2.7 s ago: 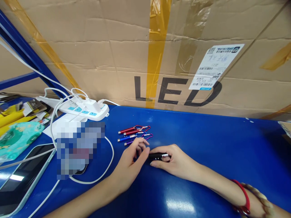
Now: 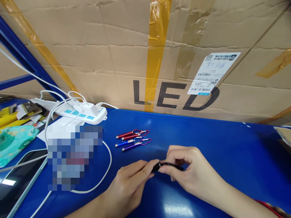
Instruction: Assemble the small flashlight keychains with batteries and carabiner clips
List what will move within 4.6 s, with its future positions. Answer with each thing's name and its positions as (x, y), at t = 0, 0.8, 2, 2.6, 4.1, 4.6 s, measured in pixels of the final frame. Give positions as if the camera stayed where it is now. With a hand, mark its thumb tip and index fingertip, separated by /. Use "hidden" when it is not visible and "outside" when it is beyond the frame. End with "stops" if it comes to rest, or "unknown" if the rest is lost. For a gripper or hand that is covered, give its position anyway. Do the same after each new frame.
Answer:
black flashlight body: (155, 168) (148, 169) (148, 175) (144, 164) (139, 158) (143, 172)
black carabiner clip: (173, 165) (162, 171) (154, 189) (154, 159) (159, 165) (156, 173)
flashlight end cap with ring: (160, 164) (155, 166) (159, 177) (154, 162) (161, 169) (159, 176)
left hand: (149, 173)/(164, 161) (154, 168)/(160, 165) (150, 172)/(152, 183) (149, 164)/(156, 164) (151, 154)/(147, 160) (162, 171)/(149, 172)
right hand: (155, 166)/(172, 177) (149, 163)/(161, 176) (163, 170)/(163, 179) (154, 163)/(157, 152) (156, 159)/(153, 158) (155, 168)/(154, 167)

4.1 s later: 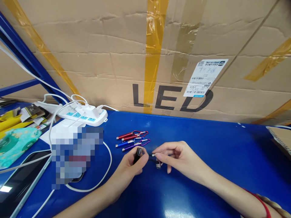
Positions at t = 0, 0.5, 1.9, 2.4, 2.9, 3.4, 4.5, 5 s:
black flashlight body: (138, 156) (142, 168) (138, 166) (143, 172) (130, 160) stops
black carabiner clip: (156, 162) (153, 167) (151, 156) (151, 161) (150, 164) (144, 152) (155, 159) (152, 161)
flashlight end cap with ring: (158, 165) (156, 172) (146, 160) (147, 167) (150, 166) (140, 156) (146, 157) (146, 158)
left hand: (149, 151)/(146, 158) (160, 166)/(148, 169) (153, 161)/(155, 164) (155, 169)/(149, 174) (154, 166)/(153, 182) (146, 158)/(143, 173) (150, 159)/(150, 171) (148, 161)/(145, 180)
right hand: (154, 156)/(151, 156) (153, 164)/(153, 164) (154, 154)/(150, 153) (154, 154)/(151, 157) (148, 159)/(144, 159) (143, 162)/(137, 156) (153, 158)/(140, 151) (152, 168)/(148, 173)

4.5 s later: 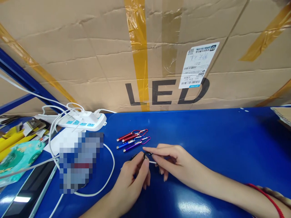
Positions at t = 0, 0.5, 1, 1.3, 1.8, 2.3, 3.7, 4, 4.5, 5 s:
black flashlight body: (133, 159) (133, 159) (133, 159) (133, 159) (136, 156) (138, 153) (141, 154) (143, 160) (140, 154) (141, 156)
black carabiner clip: (151, 158) (149, 160) (149, 155) (149, 154) (159, 140) stops
flashlight end cap with ring: (145, 156) (145, 157) (147, 160) (150, 162) stops
silver button battery: (161, 172) (161, 172) (161, 172) (161, 172) (161, 172) (161, 172) hidden (152, 157) (145, 150) (145, 152)
silver button battery: (150, 153) (150, 153) (150, 153) (150, 153) (150, 153) (142, 152) (145, 150) hidden hidden hidden
left hand: (149, 158)/(151, 170) (148, 160)/(147, 179) (151, 161)/(151, 174) (154, 162)/(156, 172) (142, 164)/(144, 150) (139, 155)/(143, 150) (143, 155)/(147, 150) (147, 162)/(154, 155) (142, 156)/(147, 151) (142, 157)/(148, 153)
right hand: (152, 156)/(139, 150) (151, 166)/(149, 171) (151, 158)/(153, 168) (150, 155)/(146, 164) (161, 141)/(156, 138) (155, 153)/(152, 152) (160, 160)/(160, 165) (159, 159)/(151, 158) (154, 159)/(148, 156) (151, 163)/(149, 161)

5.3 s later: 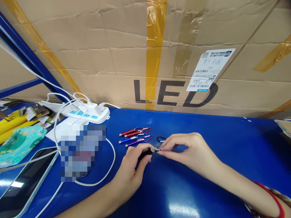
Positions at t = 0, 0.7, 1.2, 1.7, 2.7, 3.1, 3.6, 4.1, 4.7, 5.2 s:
black flashlight body: (146, 153) (135, 144) (141, 149) (149, 154) (151, 154) (152, 154) (155, 161) (153, 158) (151, 156) (158, 166)
flashlight end cap with ring: (157, 149) hidden hidden (162, 148) (159, 153) (158, 155) (162, 162) (162, 160) (157, 155) (163, 165)
silver button battery: (152, 150) (136, 140) (144, 145) hidden hidden hidden hidden hidden hidden hidden
left hand: (148, 153)/(154, 150) (138, 145)/(141, 141) (144, 151)/(148, 147) (153, 157)/(159, 154) (146, 162)/(161, 154) (150, 157)/(163, 154) (151, 163)/(165, 157) (144, 165)/(159, 159) (150, 157)/(159, 152) (154, 166)/(161, 169)
right hand: (161, 151)/(163, 155) (147, 171)/(137, 157) (157, 154)/(150, 153) (160, 153)/(162, 150) (155, 162)/(165, 163) (158, 156)/(158, 153) (163, 160)/(165, 166) (158, 164)/(164, 166) (159, 158)/(159, 154) (161, 163)/(166, 167)

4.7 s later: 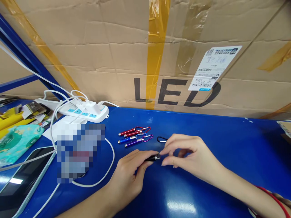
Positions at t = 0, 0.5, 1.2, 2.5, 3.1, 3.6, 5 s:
black flashlight body: (151, 159) (158, 168) (151, 157) (153, 162) (157, 166) (151, 158) (139, 157)
black carabiner clip: (162, 139) (162, 139) (162, 139) (162, 139) (162, 139) (162, 139) (156, 158)
flashlight end cap with ring: (158, 157) (163, 167) (158, 156) (161, 161) (159, 159) (158, 157) (142, 149)
left hand: (150, 159)/(160, 154) (155, 169)/(162, 172) (150, 158)/(160, 154) (152, 162)/(162, 160) (150, 165)/(163, 162) (151, 160)/(161, 156) (153, 153)/(143, 162)
right hand: (160, 161)/(160, 156) (162, 165)/(166, 170) (162, 161)/(161, 154) (164, 161)/(162, 163) (157, 172)/(166, 172) (164, 163)/(160, 154) (158, 164)/(152, 156)

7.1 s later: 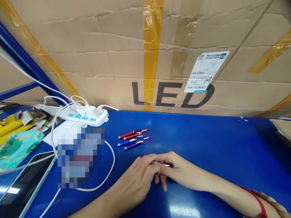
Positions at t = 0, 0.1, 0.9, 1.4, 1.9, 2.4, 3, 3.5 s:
black flashlight body: (163, 164) (164, 165) (161, 157) (158, 161) (158, 160) (158, 162) stops
black carabiner clip: (166, 172) (169, 180) hidden hidden hidden hidden hidden hidden
left hand: (149, 172)/(160, 175) (149, 171)/(159, 177) (153, 166)/(153, 143) (138, 145)/(152, 139) (139, 147)/(151, 140) (140, 146)/(151, 141) (140, 147)/(152, 142) (140, 148)/(152, 142)
right hand: (150, 164)/(142, 167) (151, 166)/(150, 179) (154, 162)/(148, 161) (152, 163)/(145, 161) (152, 160)/(145, 160) (151, 167)/(146, 166) (150, 167)/(145, 162) (150, 167)/(144, 162)

